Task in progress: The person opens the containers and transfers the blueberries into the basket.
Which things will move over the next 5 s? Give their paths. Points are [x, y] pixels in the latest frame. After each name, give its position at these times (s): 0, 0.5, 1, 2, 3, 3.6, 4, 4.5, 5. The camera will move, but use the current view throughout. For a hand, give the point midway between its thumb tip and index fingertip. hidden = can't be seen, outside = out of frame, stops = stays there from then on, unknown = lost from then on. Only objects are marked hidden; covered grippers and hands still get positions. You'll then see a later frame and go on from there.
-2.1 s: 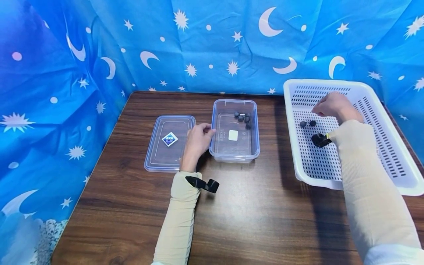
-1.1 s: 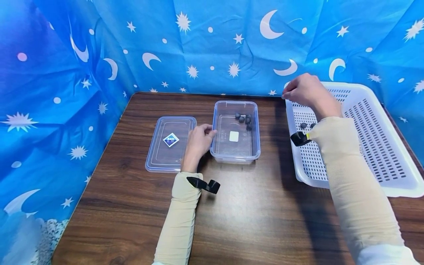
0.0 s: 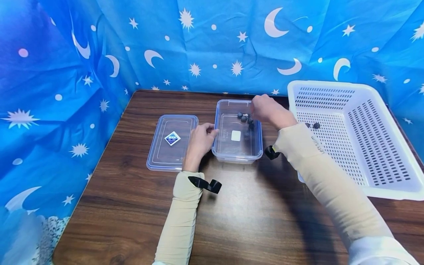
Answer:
dark blueberry: [251, 126] hidden hidden hidden [247, 115] [262, 110] [279, 105] [301, 105] [318, 118]
right hand: [254, 114] [243, 120] [242, 121] [242, 123] [247, 115] [261, 108] [277, 103] [300, 103] [317, 116]

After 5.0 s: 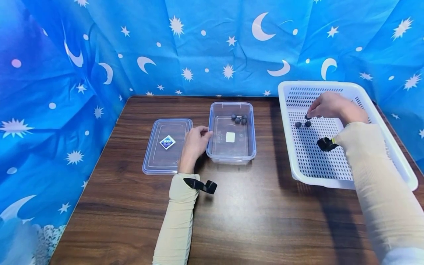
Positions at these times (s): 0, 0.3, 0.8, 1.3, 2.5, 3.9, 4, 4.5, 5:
dark blueberry: [307, 117] [310, 127] [309, 132] stops
right hand: [306, 115] [310, 126] [313, 129] [310, 121] [267, 103] [235, 116] stops

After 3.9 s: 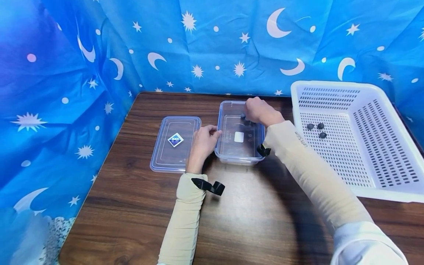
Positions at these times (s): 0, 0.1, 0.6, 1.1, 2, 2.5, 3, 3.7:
dark blueberry: hidden hidden hidden hidden hidden [248, 116] [261, 113] [290, 101]
right hand: [246, 116] [244, 117] [244, 116] [244, 118] [239, 116] [246, 114] [259, 111] [287, 100]

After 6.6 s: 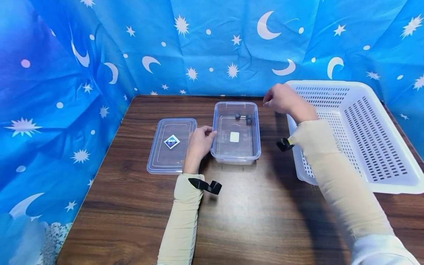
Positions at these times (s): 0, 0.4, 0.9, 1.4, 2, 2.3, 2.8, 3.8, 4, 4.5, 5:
dark blueberry: [238, 116] [238, 116] hidden hidden hidden [233, 116] [242, 112] [279, 107] [289, 105] [308, 120] [307, 134]
right hand: [263, 104] [247, 111] [238, 113] [233, 114] [231, 118] [231, 115] [240, 111] [276, 105] [288, 102] [305, 118] [308, 125]

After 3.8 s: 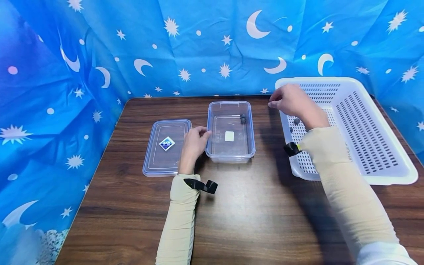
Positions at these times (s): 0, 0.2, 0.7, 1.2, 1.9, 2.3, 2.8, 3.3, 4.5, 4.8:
dark blueberry: [270, 105] [280, 103] [299, 117] [300, 131] stops
right hand: [268, 103] [279, 100] [297, 115] [300, 122] [274, 99] [250, 107] [238, 112] [235, 115] stops

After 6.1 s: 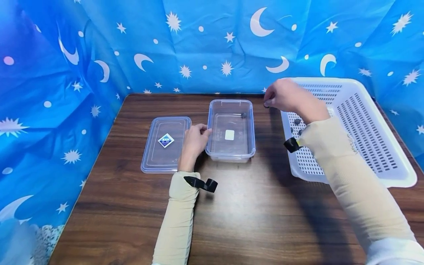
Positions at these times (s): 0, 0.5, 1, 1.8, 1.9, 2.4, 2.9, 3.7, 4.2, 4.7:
dark blueberry: [266, 105] [295, 105] [303, 119] [299, 127] stops
right hand: [264, 103] [292, 102] [301, 117] [300, 114] [300, 112] [280, 97] [251, 106] [234, 111] stops

